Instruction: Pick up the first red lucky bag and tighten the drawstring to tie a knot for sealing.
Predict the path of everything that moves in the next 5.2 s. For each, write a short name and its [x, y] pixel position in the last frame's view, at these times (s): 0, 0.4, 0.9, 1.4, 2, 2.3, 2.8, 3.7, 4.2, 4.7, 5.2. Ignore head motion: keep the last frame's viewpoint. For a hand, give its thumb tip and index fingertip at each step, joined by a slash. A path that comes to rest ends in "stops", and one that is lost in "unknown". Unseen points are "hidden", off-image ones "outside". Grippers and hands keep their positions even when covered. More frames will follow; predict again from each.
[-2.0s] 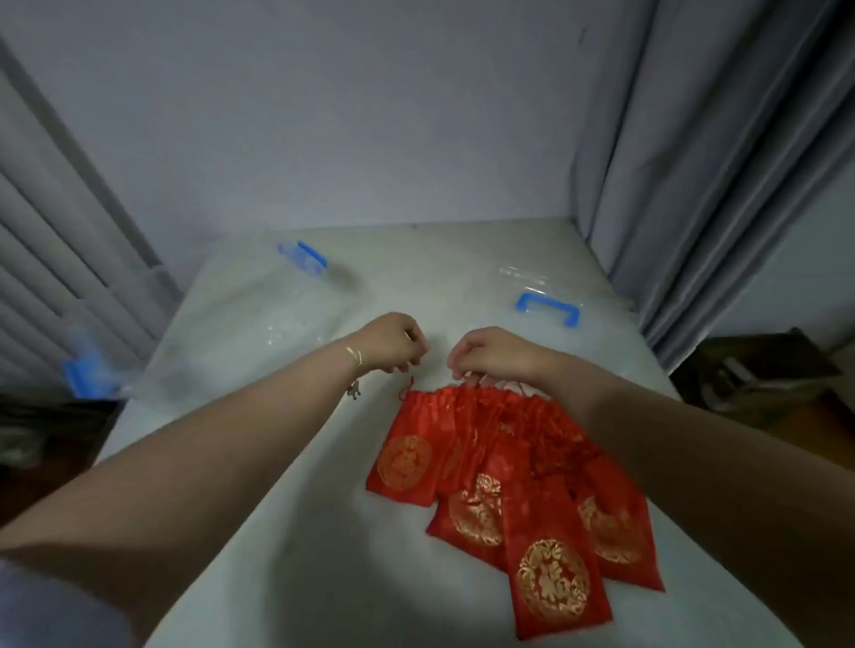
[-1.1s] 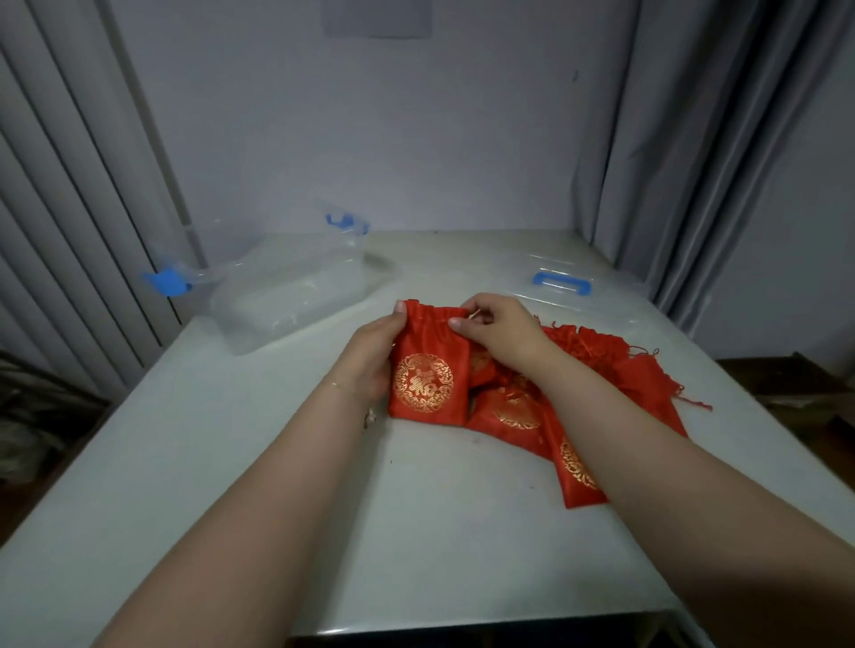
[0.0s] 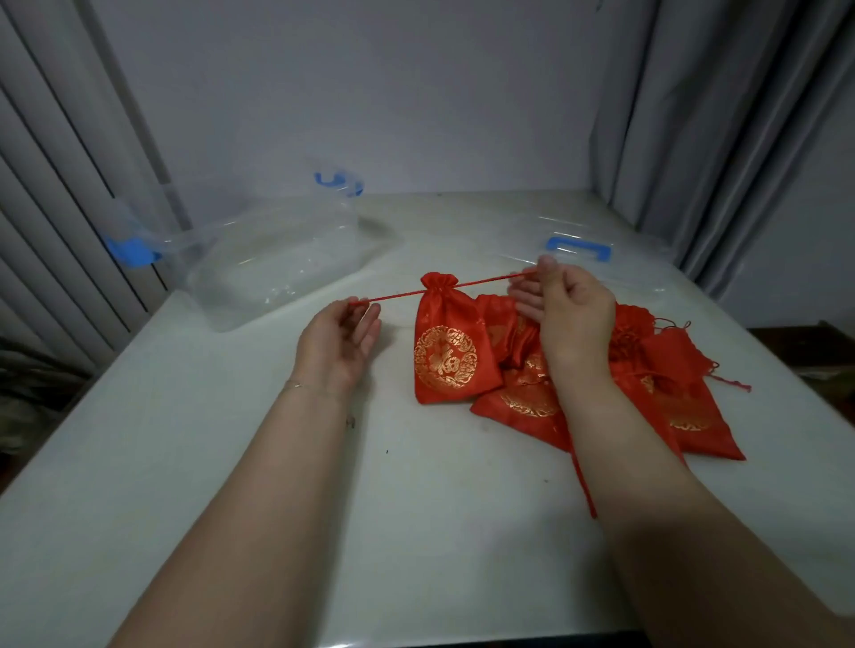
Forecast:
red drawstring bag with gold emblem: [449, 345] [455, 380] [436, 398] [431, 406] [429, 417] [433, 398] [470, 393] [438, 378] [496, 394] [473, 392] [453, 400]
left hand: [353, 305]/[361, 301] [364, 314]/[373, 306] [460, 321]/[454, 292] [459, 349]/[457, 330] [464, 352]/[459, 344] [444, 322]/[453, 325] [437, 343]/[447, 324] [456, 314]/[454, 317] [462, 333]/[454, 338] [466, 319]/[465, 336] [458, 333]/[452, 326]
right hand: [546, 254]/[524, 271] [481, 274]/[466, 290] [446, 309]/[449, 320] [463, 291]/[452, 306] [498, 285]/[484, 298] [490, 283]/[479, 302] [476, 292]/[465, 314] [476, 317]/[475, 321] [486, 311]/[484, 318] [472, 330]/[466, 326] [464, 324]/[462, 325]

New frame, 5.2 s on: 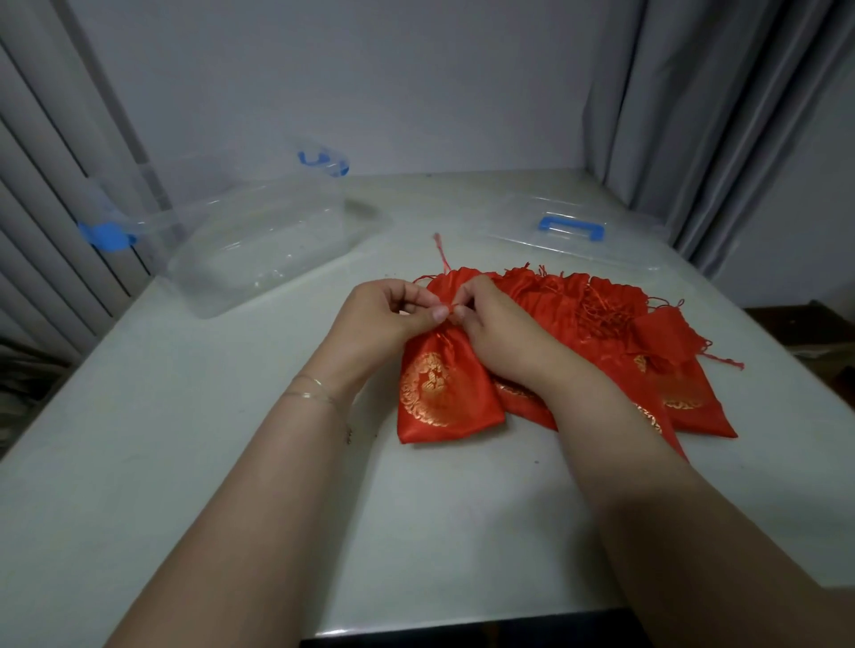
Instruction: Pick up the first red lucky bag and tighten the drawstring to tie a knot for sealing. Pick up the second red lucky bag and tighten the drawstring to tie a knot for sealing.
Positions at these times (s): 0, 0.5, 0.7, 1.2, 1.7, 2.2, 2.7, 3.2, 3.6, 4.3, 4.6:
red drawstring bag with gold emblem: [442, 382] [425, 387] [435, 385] [450, 373] [447, 373] [423, 372] [429, 365] [440, 344] [434, 328] [400, 353] [296, 342]
left hand: [447, 314]/[441, 307] [441, 313]/[437, 318] [443, 309]/[444, 309] [427, 312]/[427, 302] [439, 313]/[445, 300] [429, 314]/[437, 309] [438, 306]/[446, 300] [429, 301]/[436, 298] [419, 296]/[423, 289] [404, 290]/[405, 294] [281, 287]/[276, 279]
right hand: [453, 305]/[452, 306] [444, 299]/[434, 296] [449, 297]/[433, 290] [436, 311]/[444, 320] [449, 308]/[446, 310] [443, 310]/[442, 314] [451, 308]/[443, 309] [465, 294]/[464, 298] [461, 290]/[463, 293] [452, 296]/[451, 293] [471, 316]/[447, 291]

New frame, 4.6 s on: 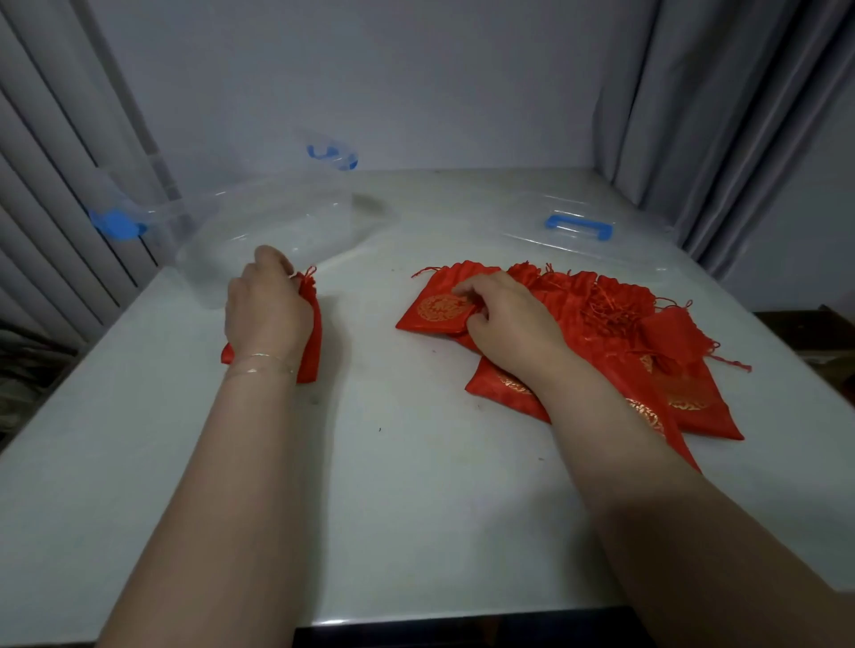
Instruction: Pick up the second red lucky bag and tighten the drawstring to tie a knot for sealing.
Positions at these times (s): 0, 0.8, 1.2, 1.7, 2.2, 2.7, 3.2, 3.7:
red drawstring bag with gold emblem: [302, 334] [266, 338] stops
red drawstring bag with gold emblem: [442, 305] [414, 312] [423, 338] [432, 336] [437, 341] [428, 346] [425, 353] [425, 355]
left hand: [288, 279]/[283, 271] [368, 248]/[430, 281] [407, 267]/[425, 280] [357, 264]/[380, 295] [424, 245]/[457, 286] [430, 298]/[436, 292] [423, 300]/[430, 292] [443, 299]/[449, 298]
right hand: [477, 313]/[454, 286] [469, 300]/[431, 293] [464, 278]/[457, 270] [484, 270]/[496, 286] [492, 278]/[504, 295] [467, 286]/[482, 302] [434, 287]/[442, 327] [462, 287]/[458, 306]

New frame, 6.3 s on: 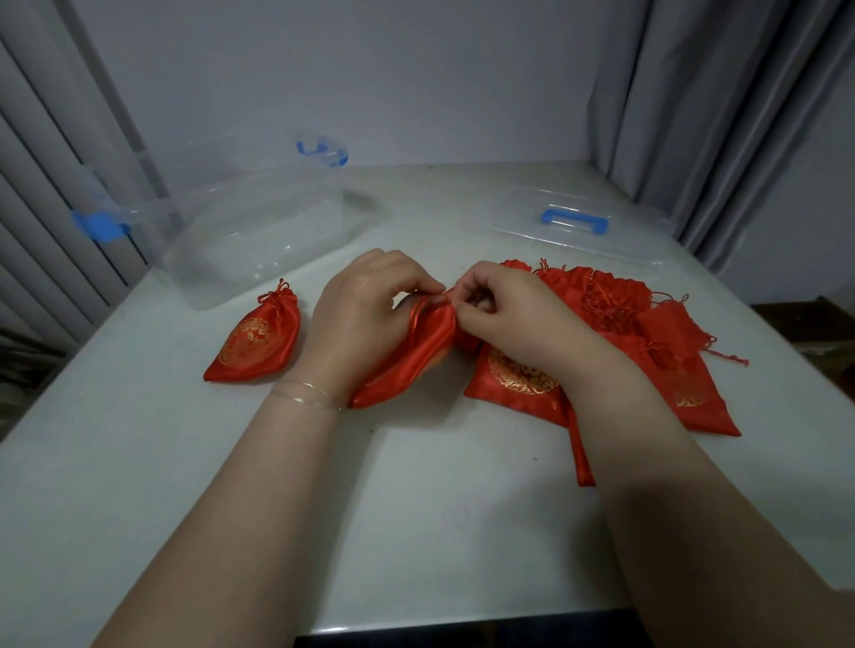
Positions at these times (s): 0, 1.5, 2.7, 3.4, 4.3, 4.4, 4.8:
red drawstring bag with gold emblem: [413, 351] [404, 375] [414, 368] [419, 342] [436, 322] [437, 322] [432, 314]
left hand: [435, 291]/[439, 288] [428, 265]/[428, 302] [424, 303]/[421, 293] [428, 304]/[444, 286] [434, 299]/[446, 286] [434, 300]/[448, 292] [424, 297]/[419, 297]
right hand: [456, 307]/[452, 308] [447, 295]/[451, 292] [432, 308]/[437, 316] [441, 309]/[437, 301] [445, 308]/[443, 305] [447, 309]/[446, 307] [458, 297]/[462, 305]

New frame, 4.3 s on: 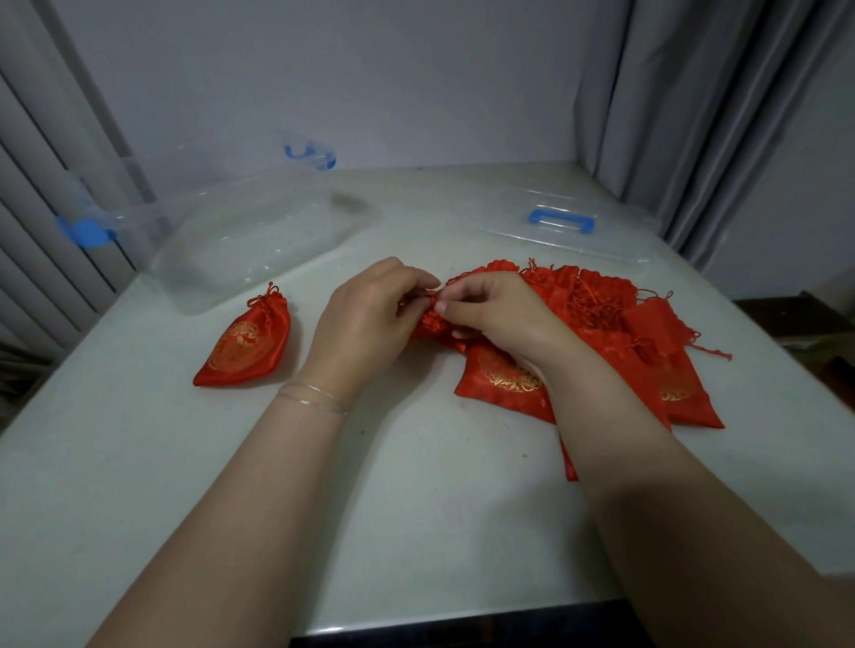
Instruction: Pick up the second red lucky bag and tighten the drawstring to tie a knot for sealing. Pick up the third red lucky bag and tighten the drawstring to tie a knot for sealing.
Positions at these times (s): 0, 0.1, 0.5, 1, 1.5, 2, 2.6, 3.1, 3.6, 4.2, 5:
red drawstring bag with gold emblem: [425, 322] [426, 322] [421, 315] [427, 309] [361, 311] [281, 360] [249, 348] stops
red drawstring bag with gold emblem: [506, 371] [506, 371] [506, 371] [506, 371] [506, 371] [509, 353] [504, 341] [438, 371] [428, 353] [433, 362] [434, 377]
left hand: [422, 300]/[435, 287] [423, 301]/[437, 293] [412, 298]/[408, 298] [420, 285]/[420, 287] [336, 230]/[338, 230] [266, 264]/[263, 244] [441, 307]/[447, 316] [426, 286]/[437, 299] [378, 275]/[390, 287] [422, 267]/[422, 282] [437, 318]/[431, 320]
right hand: [434, 308]/[432, 305] [436, 310]/[435, 307] [447, 298]/[451, 306] [449, 281]/[445, 284] [464, 261]/[464, 259] [490, 280]/[494, 259] [475, 272]/[489, 266] [430, 295]/[439, 292] [454, 273]/[490, 311] [462, 298]/[484, 310] [420, 281]/[413, 305]

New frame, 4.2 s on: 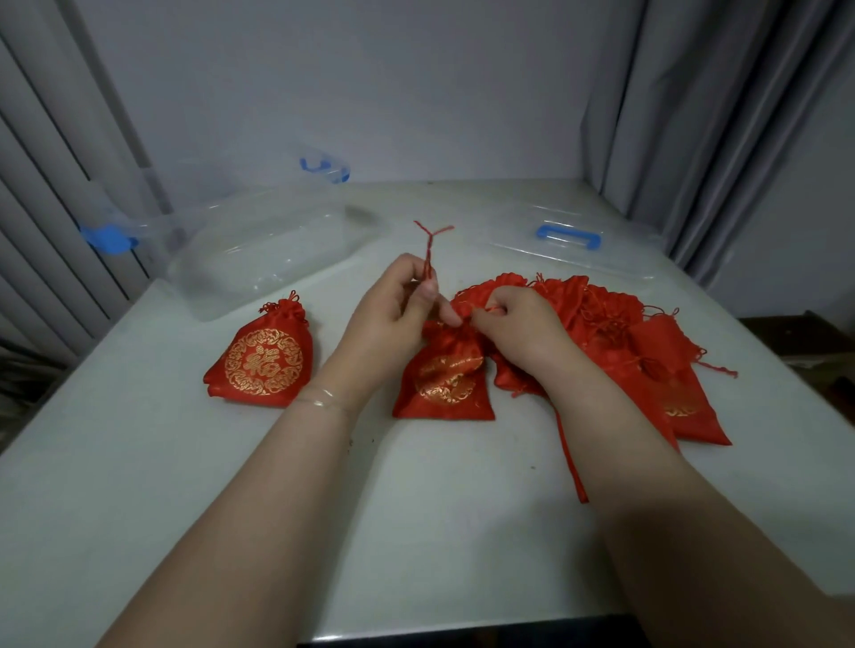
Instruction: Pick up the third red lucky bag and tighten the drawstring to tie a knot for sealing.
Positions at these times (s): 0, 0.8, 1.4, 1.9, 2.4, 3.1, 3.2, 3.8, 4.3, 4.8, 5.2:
red drawstring bag with gold emblem: [446, 373] [447, 388] [448, 378] [441, 370] [448, 375] [439, 366] [440, 366] [446, 379] [435, 380] [463, 368] [467, 377]
left hand: [436, 280]/[435, 295] [447, 330]/[442, 331] [444, 311]/[443, 311] [427, 304]/[427, 304] [438, 307]/[438, 307] [421, 313]/[420, 303] [419, 317]/[419, 306] [435, 313]/[453, 299] [437, 305]/[451, 308] [459, 313]/[450, 321] [469, 313]/[459, 321]
right hand: [473, 310]/[494, 323] [433, 294]/[426, 317] [455, 306]/[449, 306] [483, 265]/[466, 293] [437, 310]/[440, 307] [477, 299]/[485, 314] [467, 326]/[475, 337] [455, 305]/[442, 301] [462, 310]/[454, 314] [481, 296]/[479, 303] [471, 307]/[470, 304]

